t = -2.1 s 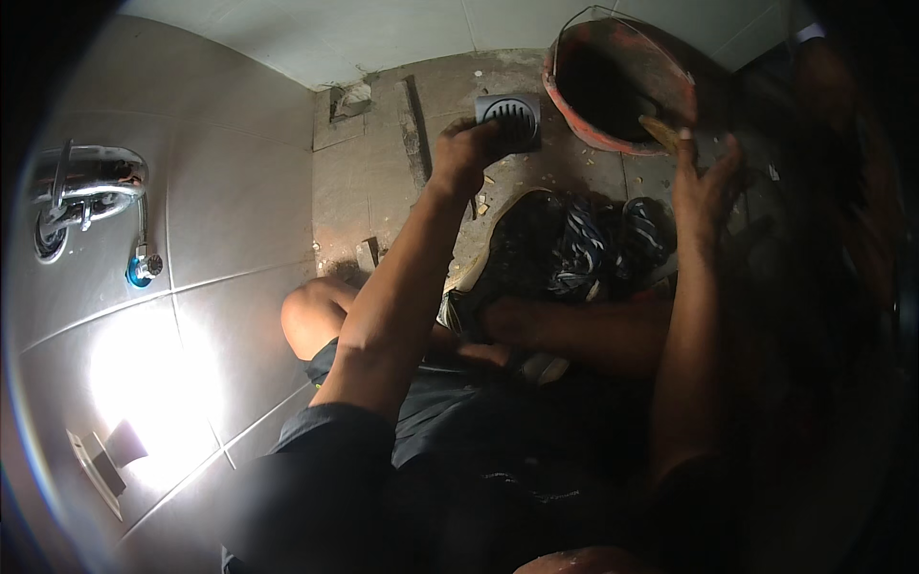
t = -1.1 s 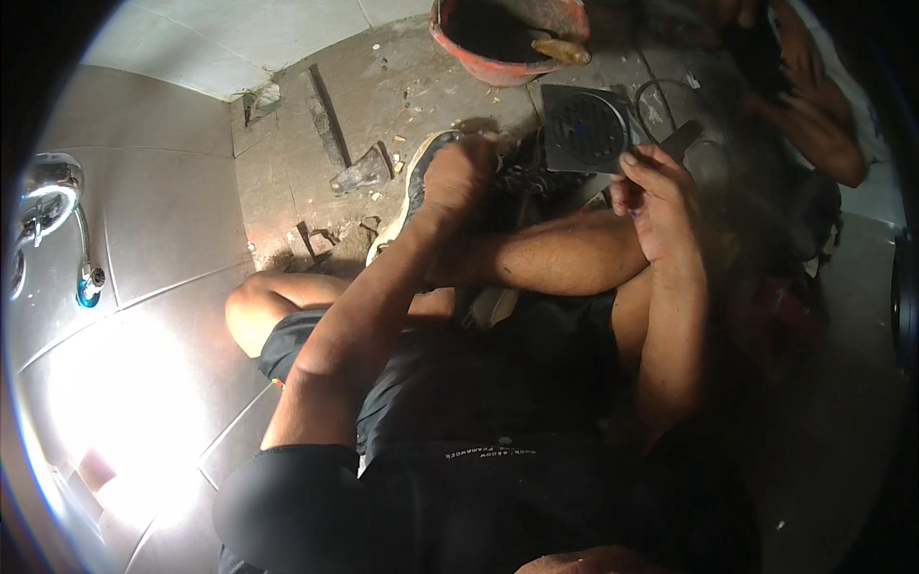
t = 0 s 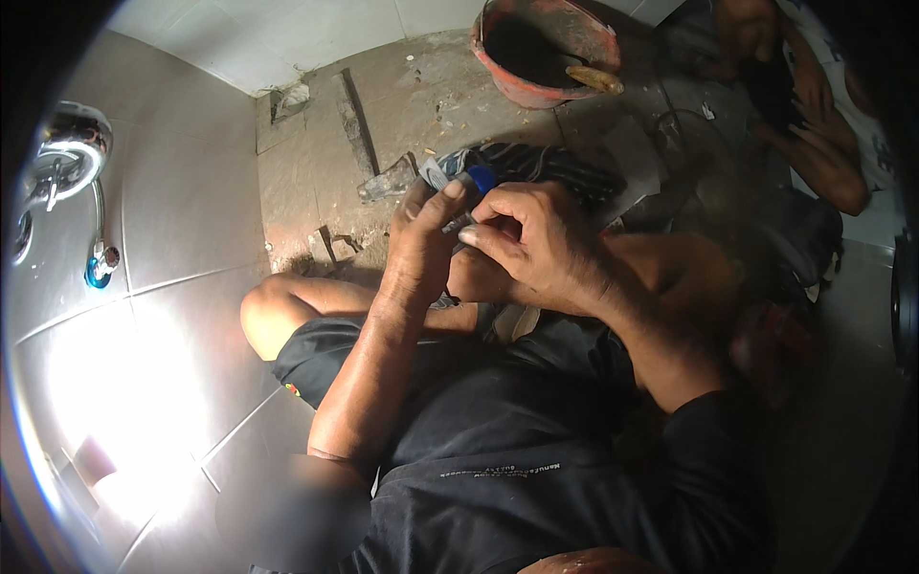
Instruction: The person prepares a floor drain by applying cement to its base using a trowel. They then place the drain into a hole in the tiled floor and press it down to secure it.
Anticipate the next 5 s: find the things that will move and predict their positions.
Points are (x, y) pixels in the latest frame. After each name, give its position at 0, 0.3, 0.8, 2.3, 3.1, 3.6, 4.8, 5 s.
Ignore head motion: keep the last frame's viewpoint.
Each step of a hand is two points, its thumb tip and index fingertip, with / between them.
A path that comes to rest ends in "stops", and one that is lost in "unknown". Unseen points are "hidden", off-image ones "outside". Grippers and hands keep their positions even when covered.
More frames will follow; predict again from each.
square metal floor drain with blue flap: (457, 201) (445, 175) (461, 92) (479, 63) (489, 52) (514, 31) (501, 0) (513, 4)
trowel with wooden handle: (573, 69) (578, 61) (558, 24) (563, 58) (654, 72) (656, 93) (618, 71) (621, 63)
left hand: (454, 186)/(461, 180) (411, 166)/(458, 157) (428, 78)/(466, 73) (449, 44)/(485, 51) (442, 35)/(489, 38) (448, 1)/outside outside outside
right hand: (481, 227)/(497, 218) (578, 66)/(591, 59) (586, 46)/(588, 47) (587, 63)/(587, 62) (675, 91)/(657, 105) (642, 146)/(639, 130) (629, 130)/(638, 119) (617, 126)/(626, 115)

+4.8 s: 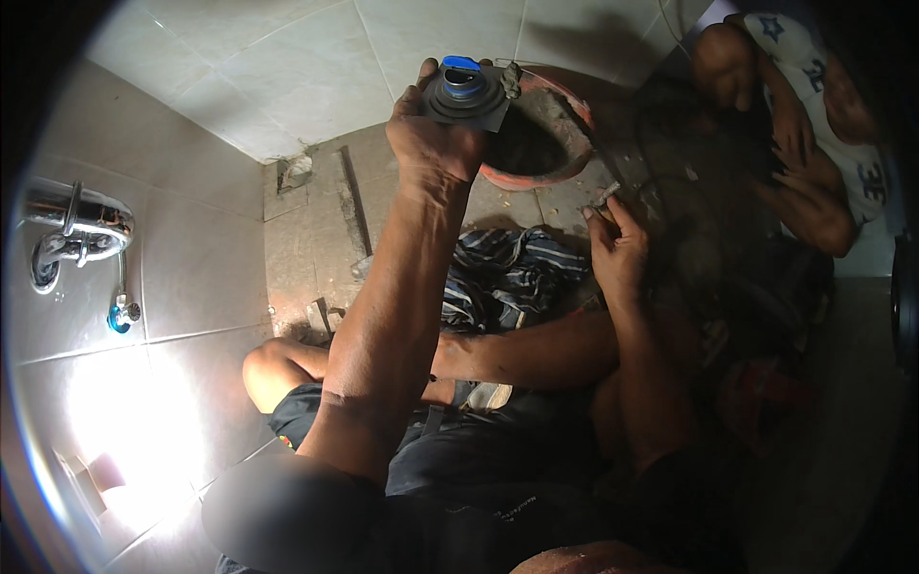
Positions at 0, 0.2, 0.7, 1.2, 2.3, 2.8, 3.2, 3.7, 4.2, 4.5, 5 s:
square metal floor drain with blue flap: (464, 95) (476, 97) (468, 91) (483, 119) (470, 146) (469, 164) (484, 170) (482, 169) (459, 207) (445, 224) (392, 268)
trowel with wooden handle: (582, 151) (582, 145) (582, 162) (603, 165) (569, 169) (580, 170) (573, 169) (561, 179) (562, 181) (558, 200) (536, 127)
left hand: (418, 92)/(440, 62) (430, 92)/(448, 64) (427, 91)/(441, 70) (439, 100)/(487, 88) (435, 115)/(475, 116) (434, 129)/(474, 134) (454, 133)/(494, 136) (448, 128)/(490, 135) (419, 134)/(475, 170) (411, 148)/(463, 189) (348, 248)/(392, 236)
right hand: (591, 211)/(602, 198) (577, 210)/(587, 198) (581, 213)/(592, 199) (600, 204)/(611, 188) (587, 218)/(596, 203) (582, 219)/(590, 202) (557, 230)/(560, 213) (562, 229)/(571, 213) (566, 233)/(567, 211) (579, 231)/(584, 212) (548, 139)/(552, 135)

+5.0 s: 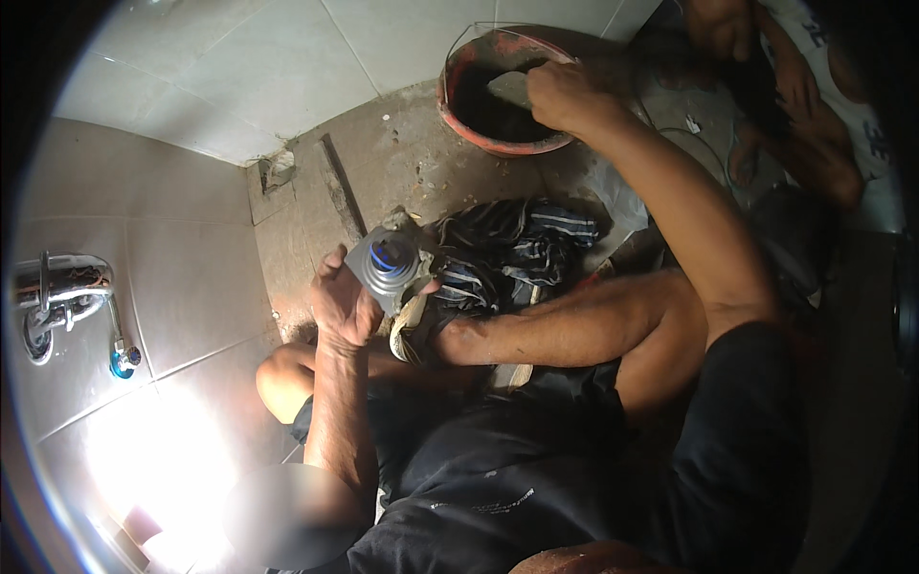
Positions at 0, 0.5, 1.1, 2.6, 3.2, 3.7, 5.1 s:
square metal floor drain with blue flap: (391, 260) (383, 245) (406, 224) (454, 210) (451, 198) (396, 216) (387, 183)
trowel with wooden handle: (526, 89) (517, 116) (526, 116) (589, 136) (556, 157) (535, 107) (481, 137)
left hand: (341, 245)/(386, 226) (335, 257)/(368, 231) (362, 222)/(425, 207) (400, 182)/(474, 181) (394, 176)/(471, 171) (345, 213)/(417, 188) (354, 186)/(397, 156)
right hand: (540, 100)/(544, 96) (525, 105)/(533, 108) (548, 118)/(564, 132) (597, 202)/(605, 181) (580, 211)/(586, 194) (569, 121)/(573, 114) (498, 152)/(515, 156)

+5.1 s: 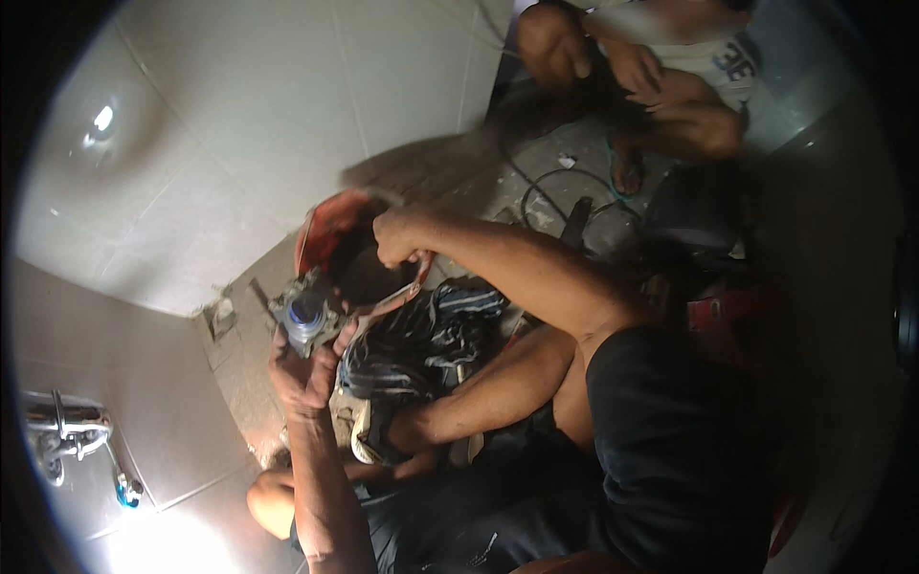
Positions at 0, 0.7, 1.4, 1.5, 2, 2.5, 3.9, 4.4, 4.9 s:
square metal floor drain with blue flap: (307, 314) (302, 327) (291, 335) (291, 336) (298, 355) (298, 357) (297, 312) (288, 310) (282, 324)
trowel with wooden handle: (376, 251) (429, 270) (424, 303) (426, 301) (410, 305) (424, 314) (433, 332) (416, 343) (417, 321)
left hand: (282, 322)/(310, 289) (271, 368)/(293, 300) (257, 361)/(263, 309) (263, 358)/(262, 303) (267, 368)/(284, 324) (262, 379)/(281, 351) (255, 358)/(294, 294) (248, 355)/(280, 300) (236, 369)/(288, 297)
right hand: (394, 260)/(409, 258) (474, 279)/(470, 291) (471, 322)/(465, 327) (468, 319)/(463, 329) (457, 335)/(448, 339) (474, 361)/(463, 359) (467, 370)/(472, 358) (435, 373)/(444, 365) (437, 368)/(448, 358)

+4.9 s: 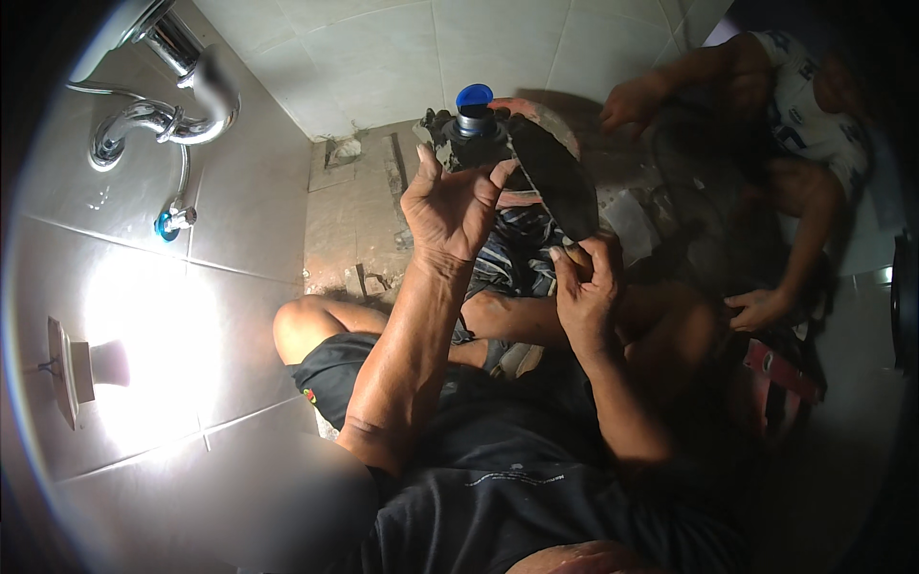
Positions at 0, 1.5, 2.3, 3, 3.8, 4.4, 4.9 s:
square metal floor drain with blue flap: (468, 136) (443, 181) (443, 220) (443, 236) (382, 163) (368, 148) (383, 137)
trowel with wooden handle: (566, 205) (552, 179) (562, 172) (557, 174) (568, 165) (561, 170) (561, 170)
left hand: (405, 144)/(478, 124) (375, 188)/(433, 162) (369, 218)/(435, 199) (367, 229)/(434, 211) (316, 183)/(374, 143) (307, 175)/(364, 137) (319, 165)/(381, 125)
right hand: (559, 254)/(575, 247) (522, 253)/(539, 240) (572, 238)/(578, 223) (577, 242)/(582, 226) (565, 214)/(573, 205) (483, 188)/(438, 149) (465, 200)/(440, 155)

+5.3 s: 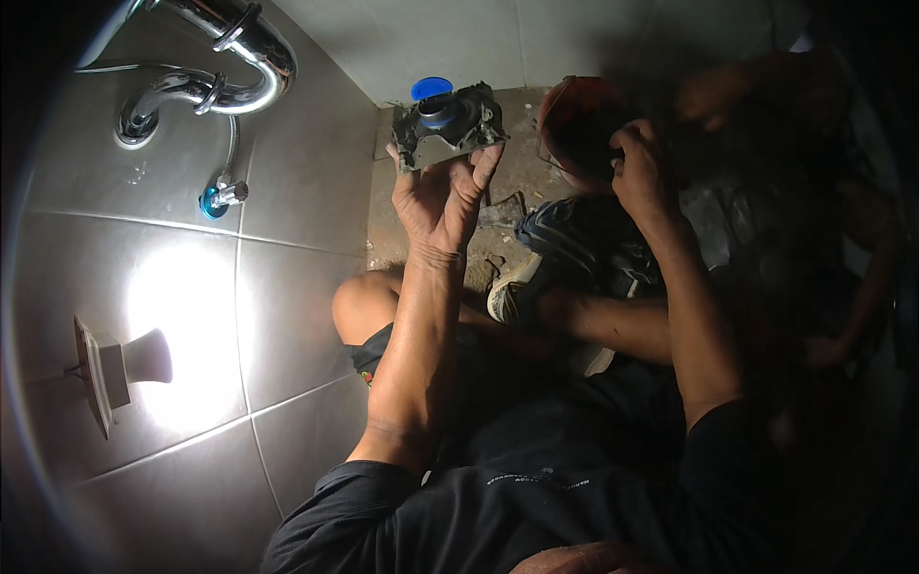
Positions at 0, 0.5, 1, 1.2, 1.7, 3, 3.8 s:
square metal floor drain with blue flap: (447, 125) (434, 134) (426, 139) (427, 136) (427, 145) (397, 123) (402, 113)
left hand: (384, 145)/(443, 107) (380, 157)/(430, 131) (388, 150)/(418, 142) (393, 150)/(419, 149) (391, 152)/(418, 148) (379, 121)/(394, 116) (389, 105)/(395, 106)
right hand: (616, 139)/(621, 132) (486, 153)/(484, 142) (468, 139)/(463, 136) (470, 136)/(465, 134) (463, 150)/(461, 148) (468, 164)/(470, 163) (464, 175)/(469, 173)

